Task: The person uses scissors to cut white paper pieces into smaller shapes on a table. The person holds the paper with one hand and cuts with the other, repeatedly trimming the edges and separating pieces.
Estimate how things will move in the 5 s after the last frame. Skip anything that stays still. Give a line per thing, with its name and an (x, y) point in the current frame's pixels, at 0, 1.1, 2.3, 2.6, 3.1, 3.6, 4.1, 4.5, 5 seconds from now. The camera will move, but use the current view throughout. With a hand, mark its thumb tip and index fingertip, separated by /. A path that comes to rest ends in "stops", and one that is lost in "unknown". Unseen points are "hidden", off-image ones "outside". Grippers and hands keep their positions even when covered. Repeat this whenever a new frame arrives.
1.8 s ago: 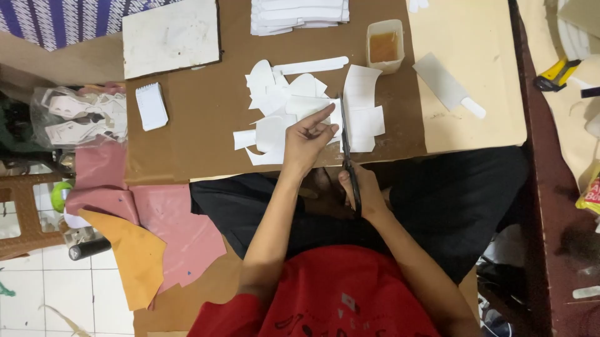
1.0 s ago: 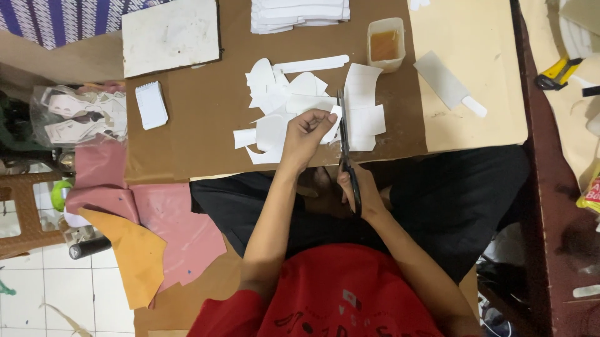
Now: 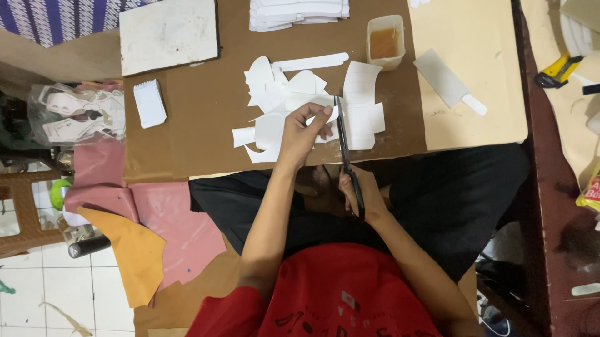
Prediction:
black scissors: (345, 157) (345, 158) (406, 131) (445, 112) (484, 74) (389, 118) (402, 128) (399, 126) (364, 163)
small white paper tab: (323, 116) (320, 117) (360, 148) (411, 130) (438, 119) (471, 106) stops
rectangular white paper sheet: (362, 119) (362, 119) (362, 119) (362, 119) (362, 119) (364, 132) (343, 143) (327, 129) (285, 111)
left hand: (329, 110)/(330, 116) (330, 118)/(329, 123) (360, 158)/(359, 157) (383, 131)/(381, 127) (335, 120)/(321, 102) (362, 140)/(359, 130) (335, 131)/(348, 123) (358, 168)/(356, 146) (322, 99)/(324, 99)
right hand: (341, 173)/(340, 191) (342, 174)/(340, 189) (368, 149)/(389, 144) (419, 135)/(435, 132) (472, 103)/(490, 96) (384, 140)/(395, 125) (362, 130)/(380, 135) (345, 127)/(366, 132) (352, 179)/(348, 177)

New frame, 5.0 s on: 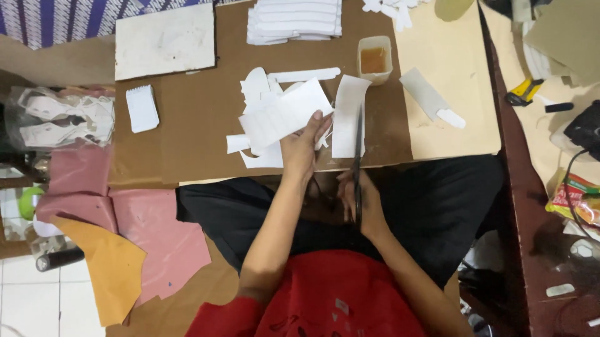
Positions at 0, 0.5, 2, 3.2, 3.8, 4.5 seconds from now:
black scissors: (357, 167) (348, 168) (401, 141) (340, 171) stops
rectangular white paper sheet: (286, 113) (288, 117) (369, 138) (346, 118) (344, 123) (345, 124)
left hand: (320, 104)/(320, 106) (321, 110)/(330, 117) (329, 132)/(329, 131) (330, 131)/(324, 112) stops
right hand: (346, 181)/(342, 181) (338, 186)/(342, 194) (354, 137)/(368, 135) (338, 185)/(330, 192) (336, 185)/(330, 197) (336, 184)/(332, 199)

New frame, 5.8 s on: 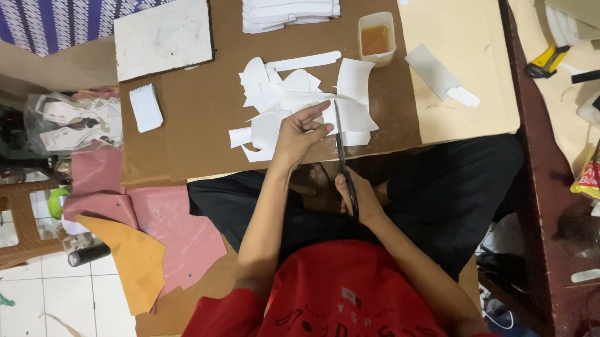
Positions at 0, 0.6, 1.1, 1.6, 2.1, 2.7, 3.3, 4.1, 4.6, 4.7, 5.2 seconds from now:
black scissors: (342, 161) (343, 162) (343, 161) (342, 160) (337, 159) (337, 150) stops
small white paper tab: hidden hidden hidden hidden (325, 125) (325, 129) (325, 129) (321, 118) (316, 113) stops
left hand: (332, 128)/(326, 104) (333, 130)/(327, 105) (332, 132)/(327, 108) (332, 132)/(327, 109) (324, 110)/(324, 119) (326, 117)/(326, 126) (326, 118)/(326, 129) (325, 113)/(326, 119) (317, 105)/(317, 108) (317, 104)/(320, 110) (329, 114)/(329, 117)
right hand: (336, 172)/(338, 192) (335, 170)/(338, 194) (334, 168)/(338, 189) (334, 167)/(338, 191) (327, 168)/(333, 190) (334, 159)/(336, 183) stops

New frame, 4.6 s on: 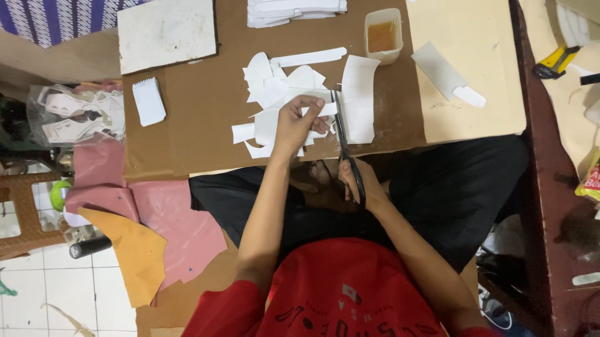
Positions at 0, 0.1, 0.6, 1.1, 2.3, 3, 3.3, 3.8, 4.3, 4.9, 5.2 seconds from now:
small white paper tab: (321, 110) (321, 109) (319, 112) (320, 110) (322, 101) (324, 99) (325, 98) (326, 99) (325, 97) (328, 100) (329, 101)
left hand: (322, 102)/(322, 105) (322, 101)/(325, 107) (333, 111)/(333, 115) (331, 112)/(329, 118) (333, 109)/(323, 103) (328, 112)/(318, 101) (330, 109)/(320, 95) (329, 109)/(321, 95) (328, 109)/(322, 95) (331, 113)/(324, 97) (331, 114)/(325, 97)
right hand: (341, 161)/(345, 184) (342, 160)/(342, 183) (340, 159)/(339, 181) (340, 160)/(341, 184) (334, 157)/(334, 175) stops

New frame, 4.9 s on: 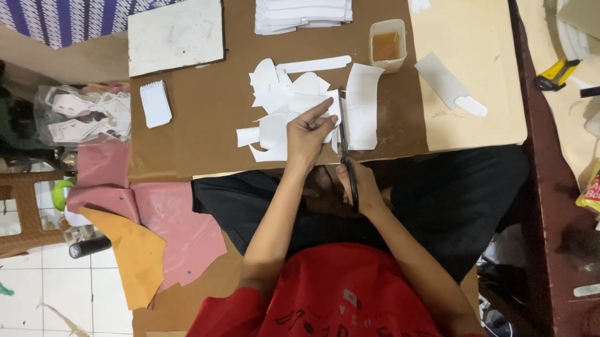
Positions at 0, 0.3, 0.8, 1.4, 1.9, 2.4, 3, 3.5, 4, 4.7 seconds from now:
small white paper tab: (333, 107) (333, 108) (336, 115) (335, 118) (332, 115) (326, 111) (323, 113) (324, 111) (323, 105) (319, 101)
left hand: (335, 120)/(329, 104) (335, 121)/(329, 104) (335, 125)/(333, 110) (336, 112)/(336, 121) (333, 109)/(333, 115) (328, 106)/(329, 111) (334, 111)/(333, 116) (334, 111)/(333, 115) (329, 107)/(328, 112) (324, 103)/(318, 112)

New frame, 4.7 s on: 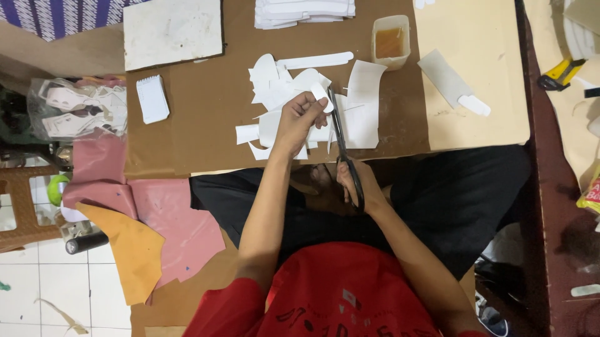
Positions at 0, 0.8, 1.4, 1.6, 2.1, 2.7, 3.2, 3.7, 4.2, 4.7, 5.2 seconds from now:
black scissors: (342, 150) (379, 127) (435, 108) (392, 103) (469, 91) (377, 118) (424, 112) (365, 168) (364, 164) (365, 162) (392, 142)
rectangular white paper sheet: (361, 126) (361, 126) (362, 126) (363, 124) (338, 135) (345, 172) (321, 145) (307, 142) (309, 132) (311, 135) (354, 116)
small white paper tab: (322, 97) (332, 111) hidden hidden hidden (470, 104) stops
left hand: (326, 100)/(320, 109) (329, 119)/(330, 110) (348, 117)/(347, 114) (356, 135)/(349, 105) (314, 110)/(315, 110) (359, 142)/(355, 145) (341, 137)/(339, 129) (326, 132)/(332, 129) (325, 122)/(334, 119) (328, 125)/(338, 122) (326, 119)/(332, 117)
right hand: (340, 161)/(343, 186) (354, 140)/(366, 140) (400, 120)/(422, 118) (384, 122)/(398, 110) (449, 108)/(462, 105) (353, 152)/(373, 132) (392, 127)/(406, 131) (362, 198)/(363, 195) (359, 198)/(365, 193) (360, 196)/(366, 192) (367, 154)/(372, 153)

